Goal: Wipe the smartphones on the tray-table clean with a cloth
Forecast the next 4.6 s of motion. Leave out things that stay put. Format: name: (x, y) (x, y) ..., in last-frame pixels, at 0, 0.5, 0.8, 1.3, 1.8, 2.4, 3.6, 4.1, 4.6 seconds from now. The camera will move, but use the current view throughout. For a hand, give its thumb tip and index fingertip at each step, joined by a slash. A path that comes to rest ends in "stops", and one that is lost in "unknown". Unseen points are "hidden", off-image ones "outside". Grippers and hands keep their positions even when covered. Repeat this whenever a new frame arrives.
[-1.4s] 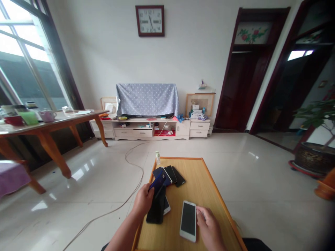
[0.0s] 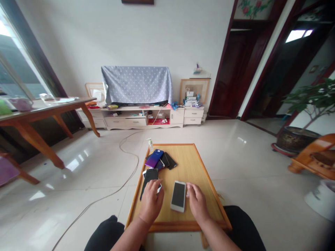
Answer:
small white smartphone: (178, 196) (178, 196) (179, 197) (180, 198) (178, 199) (172, 192) (165, 186) stops
black smartphone: (149, 183) (149, 183) (149, 183) (149, 183) (149, 183) (150, 188) (151, 187) (159, 189) (185, 197)
small white wiping cloth: (188, 190) (191, 196) (184, 201) (182, 209) (181, 210) (172, 199) (176, 221) (188, 218) (207, 215)
left hand: (163, 191)/(164, 184) (185, 226)/(176, 202) (181, 226)/(179, 210) (183, 230)/(178, 214) (181, 229)/(176, 214) (148, 209)/(139, 195) (150, 214)/(140, 201) (153, 214)/(158, 211) (190, 230)/(180, 212)
right hand: (191, 189)/(187, 186) (192, 196)/(193, 185) (185, 213)/(182, 197) (185, 222)/(179, 207) (184, 221)/(179, 209) (176, 213)/(170, 200) (182, 223)/(176, 218) (191, 217)/(187, 211) (210, 214)/(206, 205)

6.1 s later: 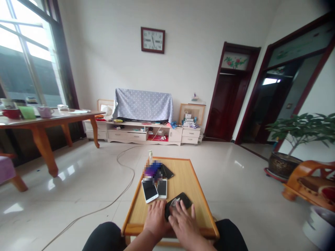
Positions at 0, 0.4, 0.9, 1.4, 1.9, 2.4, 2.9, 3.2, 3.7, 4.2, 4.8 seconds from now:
small white wiping cloth: (175, 203) (177, 201) (168, 202) (167, 200) (176, 201) (181, 204) (169, 200) (170, 199) (178, 194) (183, 190) (191, 196)
left hand: (170, 220)/(168, 206) (169, 222)/(167, 206) (167, 217)/(166, 201) (168, 215)/(166, 198) (170, 217)/(166, 199) (171, 220)/(166, 200) (171, 216)/(167, 199) stops
right hand: (172, 216)/(171, 205) (171, 213)/(170, 203) (168, 212)/(166, 204) (168, 206)/(165, 199) (177, 211)/(174, 204) (180, 213)/(178, 209) (171, 207)/(167, 202) (173, 206)/(170, 200) (179, 202)/(175, 195) (180, 199)/(178, 191) (188, 206)/(188, 200)

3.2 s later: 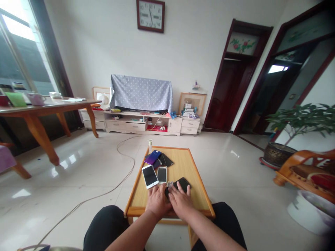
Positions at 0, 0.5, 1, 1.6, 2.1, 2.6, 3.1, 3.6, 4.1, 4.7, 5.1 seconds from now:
black smartphone: (178, 188) (178, 189) (177, 190) (178, 189) (178, 189) (178, 189) (182, 183) (177, 178) (182, 171) (182, 182) (181, 190)
small white wiping cloth: (170, 185) (178, 180) (182, 177) (191, 183) (185, 178) (186, 183) (176, 182) (184, 177) (193, 173) (195, 184) (193, 186)
left hand: (171, 201)/(168, 186) (172, 203)/(168, 186) (173, 203)/(169, 186) (173, 203)/(168, 186) (173, 202)/(169, 186) (174, 202)/(170, 188) (174, 192)/(173, 190) (172, 180)/(172, 179) (175, 177)/(174, 179) (174, 184)/(172, 189) (176, 188)/(173, 193)
right hand: (173, 191)/(169, 186) (178, 188)/(175, 181) (180, 185)/(178, 178) (188, 192)/(187, 186) (180, 186)/(179, 181) (187, 197)/(181, 189) (178, 190)/(173, 187) (186, 178)/(181, 175) (195, 166)/(188, 167) (196, 174)/(193, 177) (196, 180)/(192, 181)

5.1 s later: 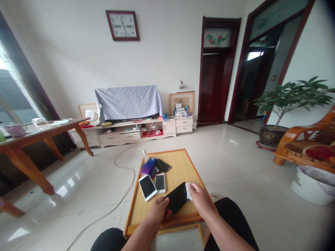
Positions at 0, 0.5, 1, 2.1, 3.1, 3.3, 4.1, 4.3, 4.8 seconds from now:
black smartphone: (176, 198) (176, 198) (175, 195) (172, 192) (172, 190) (173, 190) (173, 188) stops
small white wiping cloth: (188, 191) (185, 190) (182, 190) (177, 178) (180, 179) (169, 190) (175, 185) (175, 181) (163, 185)
left hand: (170, 197)/(169, 203) (176, 211)/(168, 198) (176, 212)/(167, 198) (169, 204)/(166, 193) (169, 202)/(165, 192) (169, 202)/(165, 192) (168, 202)/(165, 191) (168, 202)/(164, 191) (167, 199)/(165, 191)
right hand: (190, 184)/(187, 186) (187, 190)/(185, 191) (185, 186)/(183, 185) (173, 186)/(174, 180) (176, 189)/(177, 182) (172, 199)/(169, 191) (175, 194)/(174, 187) (173, 192)/(172, 186) (166, 189)/(163, 185)

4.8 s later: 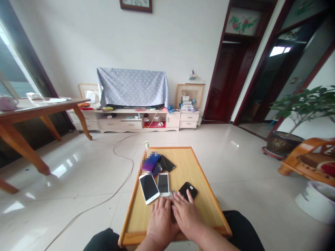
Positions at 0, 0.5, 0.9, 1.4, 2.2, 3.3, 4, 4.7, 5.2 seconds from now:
black smartphone: (184, 197) (183, 199) (184, 197) (186, 194) (185, 200) (184, 194) (190, 197) (188, 192) (194, 187)
small white wiping cloth: (172, 195) (187, 192) (186, 187) (174, 188) (191, 193) (189, 188) (192, 201) (190, 193) (200, 181)
left hand: (178, 216)/(174, 202) (179, 219)/(171, 202) (179, 216)/(173, 199) (180, 214)/(175, 198) (180, 221)/(173, 201) (180, 214)/(174, 197) (186, 216)/(181, 207) (182, 206)/(181, 203) (181, 198)/(180, 194)
right hand: (177, 201)/(171, 194) (184, 209)/(181, 198) (186, 205)/(182, 193) (179, 196)/(174, 187) (190, 210)/(186, 199) (190, 204)/(187, 193) (198, 212)/(192, 206) (190, 198)/(187, 200) (201, 180)/(197, 180)

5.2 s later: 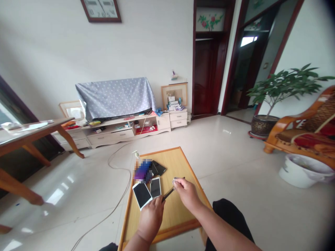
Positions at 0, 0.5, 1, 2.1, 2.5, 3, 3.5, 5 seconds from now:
black smartphone: (172, 190) (171, 186) (164, 180) (153, 182) (149, 183) (157, 188) (160, 190) hidden
small white wiping cloth: (175, 183) (184, 174) (174, 186) (167, 183) (157, 205) (167, 184) (164, 182) (164, 197)
left hand: (162, 202)/(163, 198) (162, 198)/(164, 202) (156, 192)/(159, 197) (150, 189)/(154, 192) (147, 189)/(151, 191) (155, 194)/(157, 199) (156, 197)/(160, 200) unknown
right hand: (175, 183)/(173, 183) (186, 170)/(184, 172) (176, 177)/(174, 183) (167, 184)/(166, 190) (162, 198)/(162, 206) (165, 187)/(167, 187) (164, 184)/(165, 185) (166, 193)/(168, 200)

